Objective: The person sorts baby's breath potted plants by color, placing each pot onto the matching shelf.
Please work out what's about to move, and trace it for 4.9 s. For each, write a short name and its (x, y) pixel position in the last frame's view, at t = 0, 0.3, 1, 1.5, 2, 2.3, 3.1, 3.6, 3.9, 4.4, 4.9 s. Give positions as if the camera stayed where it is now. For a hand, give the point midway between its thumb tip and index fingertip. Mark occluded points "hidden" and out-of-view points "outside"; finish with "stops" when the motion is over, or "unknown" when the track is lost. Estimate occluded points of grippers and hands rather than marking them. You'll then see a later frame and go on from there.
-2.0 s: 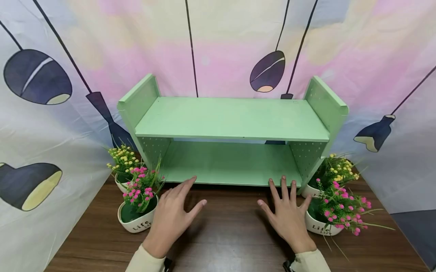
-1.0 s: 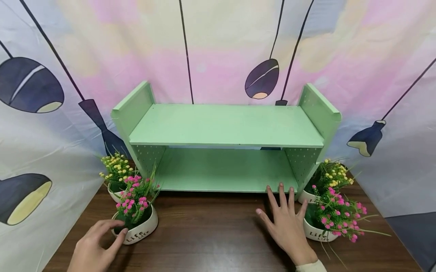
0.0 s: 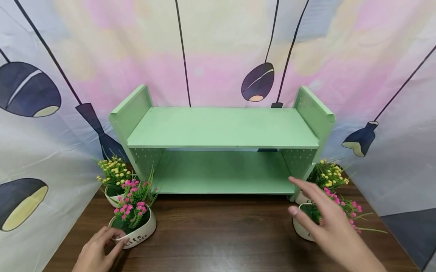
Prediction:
white pot with pink flowers: (134, 221) (134, 223) (142, 223) (143, 222) (143, 223) (143, 222) (146, 224) (150, 223) (156, 219) (165, 215) (169, 210)
left hand: (120, 241) (121, 241) (127, 242) (128, 241) (130, 239) (130, 240) (131, 241) (133, 241) (140, 239) (151, 233) (154, 228)
right hand: (284, 192) (328, 156) (319, 113) (315, 118) stops

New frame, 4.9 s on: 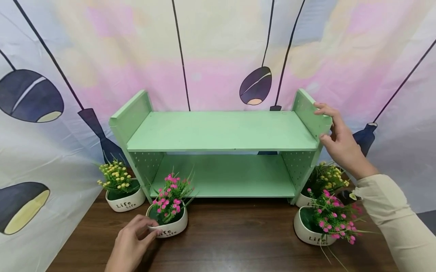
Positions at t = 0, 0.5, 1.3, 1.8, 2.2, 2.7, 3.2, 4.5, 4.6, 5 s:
white pot with pink flowers: (168, 213) (168, 202) (177, 183) (184, 181) (185, 179) (187, 177) (187, 176) (194, 177) stops
left hand: (154, 231) (152, 220) (163, 198) (170, 192) (172, 189) (174, 186) (174, 185) (180, 185) (181, 185) (176, 184)

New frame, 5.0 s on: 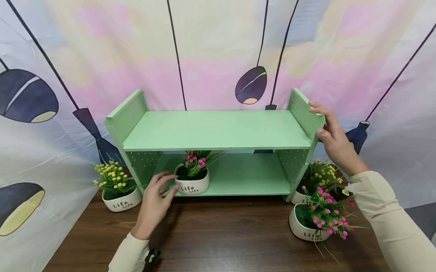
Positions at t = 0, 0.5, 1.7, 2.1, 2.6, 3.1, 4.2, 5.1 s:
white pot with yellow flowers: (119, 189) (119, 189) (119, 189) (119, 188) (120, 188) (119, 190) (123, 208) (141, 210)
left hand: (172, 183) (140, 193) (109, 201) (109, 202) (109, 204) (114, 205) (118, 224) (126, 231)

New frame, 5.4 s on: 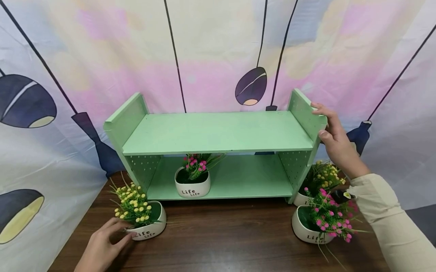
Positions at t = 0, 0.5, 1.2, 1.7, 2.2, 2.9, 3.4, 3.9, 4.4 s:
white pot with yellow flowers: (142, 215) (145, 214) (153, 214) (164, 215) (167, 216) (160, 205) (156, 194) (153, 184) (150, 173)
left hand: (128, 234) (133, 231) (141, 232) (151, 232) (154, 231) (145, 225) (138, 217) (136, 207) (131, 197)

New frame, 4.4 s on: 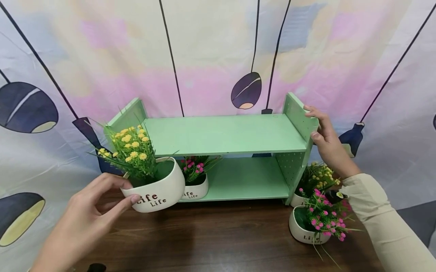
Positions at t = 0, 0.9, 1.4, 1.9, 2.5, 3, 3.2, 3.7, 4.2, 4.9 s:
white pot with yellow flowers: (149, 175) (149, 180) (154, 153) (173, 135) (183, 127) stops
left hand: (130, 198) (130, 205) (140, 176) (157, 151) (167, 135) stops

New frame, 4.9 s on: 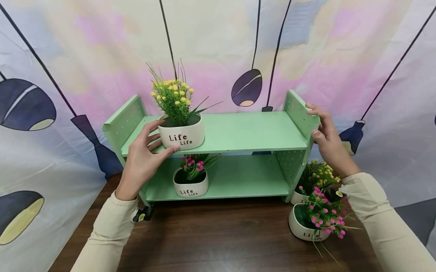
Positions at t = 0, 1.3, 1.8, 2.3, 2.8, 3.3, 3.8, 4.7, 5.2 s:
left hand: (165, 133) (102, 121) (110, 123) (107, 123) stops
right hand: (305, 118) (306, 118) (305, 118) (305, 119) (323, 129) (346, 179) (360, 206) (327, 237) (326, 239)

